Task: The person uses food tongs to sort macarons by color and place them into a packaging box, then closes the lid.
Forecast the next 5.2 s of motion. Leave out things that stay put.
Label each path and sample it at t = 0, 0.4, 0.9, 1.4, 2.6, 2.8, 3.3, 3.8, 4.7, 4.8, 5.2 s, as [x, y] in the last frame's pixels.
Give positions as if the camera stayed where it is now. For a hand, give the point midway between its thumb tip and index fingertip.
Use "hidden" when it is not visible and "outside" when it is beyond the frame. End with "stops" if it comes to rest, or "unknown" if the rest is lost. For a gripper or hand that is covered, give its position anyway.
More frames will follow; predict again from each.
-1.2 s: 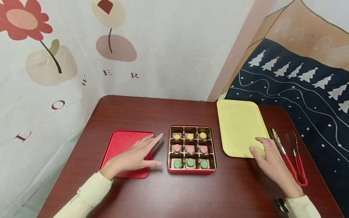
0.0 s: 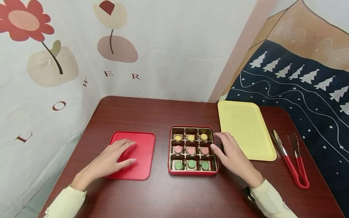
red square box lid: [130, 155] [130, 155] [130, 155] [129, 156] [138, 149] [144, 148] [159, 145] [176, 142] [194, 129] [195, 128] [196, 135]
left hand: [130, 153] [123, 154] [113, 152] [107, 150] [112, 144] [118, 141] [133, 138] [149, 134] [163, 129] stops
right hand: [208, 140] [202, 141] [195, 142] [187, 143] [175, 142] [176, 140] [182, 139] [193, 138] [214, 131] [215, 133] [216, 138]

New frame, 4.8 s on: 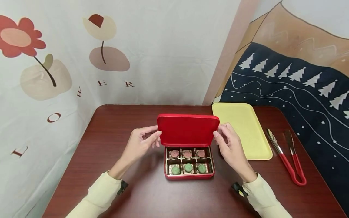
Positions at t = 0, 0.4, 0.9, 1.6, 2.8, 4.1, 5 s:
red square box lid: [188, 130] [189, 137] [189, 144] [186, 153] stops
left hand: [158, 133] [159, 134] [165, 145] [163, 151] [158, 174] [160, 144] [161, 136]
right hand: [208, 134] [210, 140] [204, 148] [202, 158] [204, 173] [203, 142] [202, 136]

